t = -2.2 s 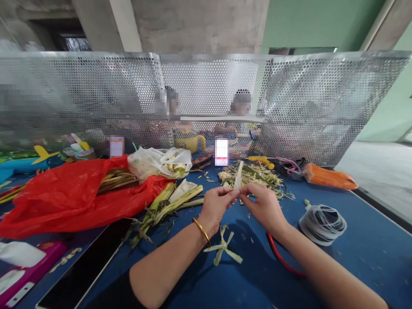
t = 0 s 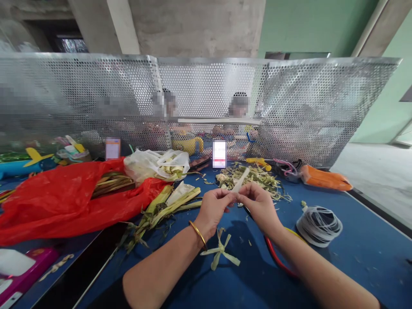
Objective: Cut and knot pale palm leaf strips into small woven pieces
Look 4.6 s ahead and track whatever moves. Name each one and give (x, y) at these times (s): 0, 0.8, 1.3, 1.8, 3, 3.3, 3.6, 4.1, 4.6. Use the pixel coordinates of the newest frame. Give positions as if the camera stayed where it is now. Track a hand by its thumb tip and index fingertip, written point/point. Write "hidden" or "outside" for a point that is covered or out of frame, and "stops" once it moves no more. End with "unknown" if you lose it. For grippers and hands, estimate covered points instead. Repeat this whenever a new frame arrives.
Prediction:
right hand: (236, 194)/(241, 195) (237, 196)/(233, 197) (238, 193)/(238, 198) (238, 194)/(239, 199) (238, 195)/(234, 196) (237, 196)/(230, 197) (238, 193)/(236, 198) (238, 194)/(238, 196) (237, 195)/(234, 197)

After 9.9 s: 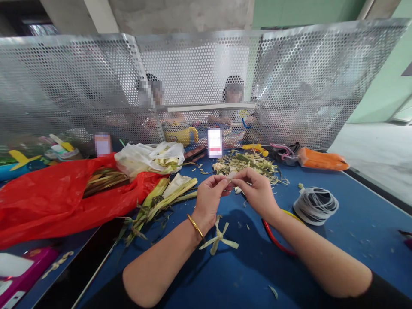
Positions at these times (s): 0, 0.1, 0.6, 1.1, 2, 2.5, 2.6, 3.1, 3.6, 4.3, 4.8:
pale palm leaf strip: (231, 176) (232, 175) (228, 176) (228, 178) (230, 179) (230, 179) (231, 179) (232, 179) (234, 178) (243, 200) (243, 196)
left hand: (231, 180)/(229, 180) (231, 180)/(230, 181) (229, 179)/(228, 182) (230, 181)/(225, 181) (232, 180)/(228, 176) (232, 180)/(230, 178) (233, 180)/(232, 180) (231, 177)/(231, 180) (236, 178)/(236, 178) (250, 204)/(244, 208) (246, 194)/(244, 198)
right hand: (234, 179)/(235, 182) (234, 179)/(236, 182) (232, 181)/(232, 182) (233, 180)/(233, 184) (235, 179)/(236, 174) (234, 180)/(232, 182) (235, 179)/(235, 180) (234, 181)/(232, 180) (236, 178)/(239, 175) (248, 197)/(248, 201) (263, 204)/(261, 196)

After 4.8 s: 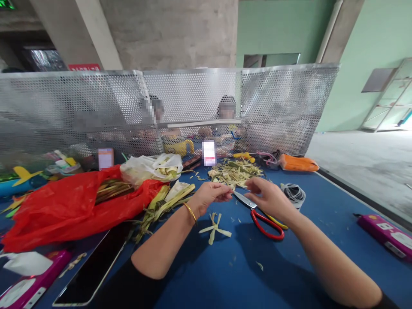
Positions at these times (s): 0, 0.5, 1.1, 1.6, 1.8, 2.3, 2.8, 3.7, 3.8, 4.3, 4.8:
pale palm leaf strip: (232, 191) (228, 187) (223, 183) (222, 182) (222, 182) (223, 183) (242, 200) (244, 200) (244, 199) (247, 198) (234, 190)
red and yellow scissors: (259, 215) (255, 208) (248, 199) (246, 203) (247, 204) (248, 205) (256, 198) (256, 202) (260, 199) (259, 199) (256, 200)
left hand: (233, 188)/(232, 193) (229, 185)/(229, 188) (224, 181)/(223, 183) (223, 181)/(222, 181) (225, 181)/(223, 183) (227, 181)/(225, 184) (243, 202)/(240, 202) (244, 203)/(242, 198) (241, 191)/(239, 193) (248, 200)/(247, 201) (236, 186)/(233, 188)
right hand: (247, 196)/(245, 190) (263, 214)/(256, 203) (242, 211)/(241, 190) (242, 215)/(241, 194) (241, 211)/(241, 196) (240, 209)/(240, 199) (246, 204)/(250, 193) (243, 209)/(246, 198) (247, 202)/(250, 192) (245, 204)/(251, 194) (244, 208)/(245, 189)

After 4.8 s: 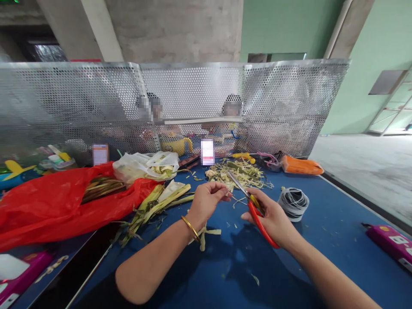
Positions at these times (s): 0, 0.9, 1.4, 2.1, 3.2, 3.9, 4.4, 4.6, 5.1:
pale palm leaf strip: (230, 193) (223, 185) (223, 187) (221, 202) (243, 232) (239, 234) (236, 229) (235, 226) (232, 225)
red and yellow scissors: (254, 206) (251, 209) (253, 213) (247, 247) (248, 256) (248, 256) (248, 256) (247, 257) (300, 285)
spool of grey cord: (293, 203) (293, 203) (293, 203) (293, 203) (293, 203) (273, 212) (295, 206) (298, 204) (298, 204)
left hand: (232, 189)/(229, 191) (228, 185)/(226, 187) (226, 187)/(224, 188) (224, 203)/(222, 205) (241, 229)/(245, 235) (239, 229)/(240, 236) (237, 227)/(237, 232) (235, 224)/(235, 230) (232, 224)/(232, 228)
right hand: (241, 214)/(243, 192) (245, 215)/(240, 197) (243, 216)/(239, 203) (251, 225)/(248, 227) (252, 229)/(254, 233) (264, 204)/(281, 199) (312, 207)/(289, 189) (262, 251)/(253, 238) (292, 285)/(284, 263)

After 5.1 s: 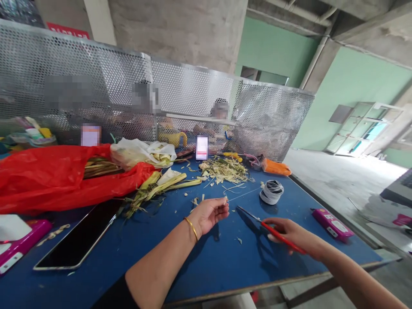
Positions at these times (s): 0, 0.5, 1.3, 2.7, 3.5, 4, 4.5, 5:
pale palm leaf strip: (227, 200) (228, 203) (229, 204) (248, 195) (226, 186) (220, 191) (219, 193) (215, 195)
red and yellow scissors: (270, 229) (271, 222) (263, 218) stops
star-shaped knotted leaf piece: (198, 204) (198, 204) (198, 204) (198, 204) (212, 189) (213, 192) (213, 196) (215, 195)
length of thin grey string: (243, 194) (244, 199) (243, 223) (239, 217) (236, 213) (231, 213) (230, 213) (227, 212)
left hand: (227, 199)/(227, 202) (229, 202)/(227, 205) (233, 204)/(231, 208) (216, 190)/(209, 187) (212, 186)/(213, 187) (211, 181)/(214, 190) (217, 193)/(217, 193) (219, 193)/(220, 190)
right hand: (265, 235)/(260, 228) (262, 214)/(259, 221) (228, 199)/(230, 201) (249, 191)/(249, 197) (228, 183)/(229, 188) (222, 188)/(221, 193) (222, 189)/(221, 193) (218, 191)/(218, 194)

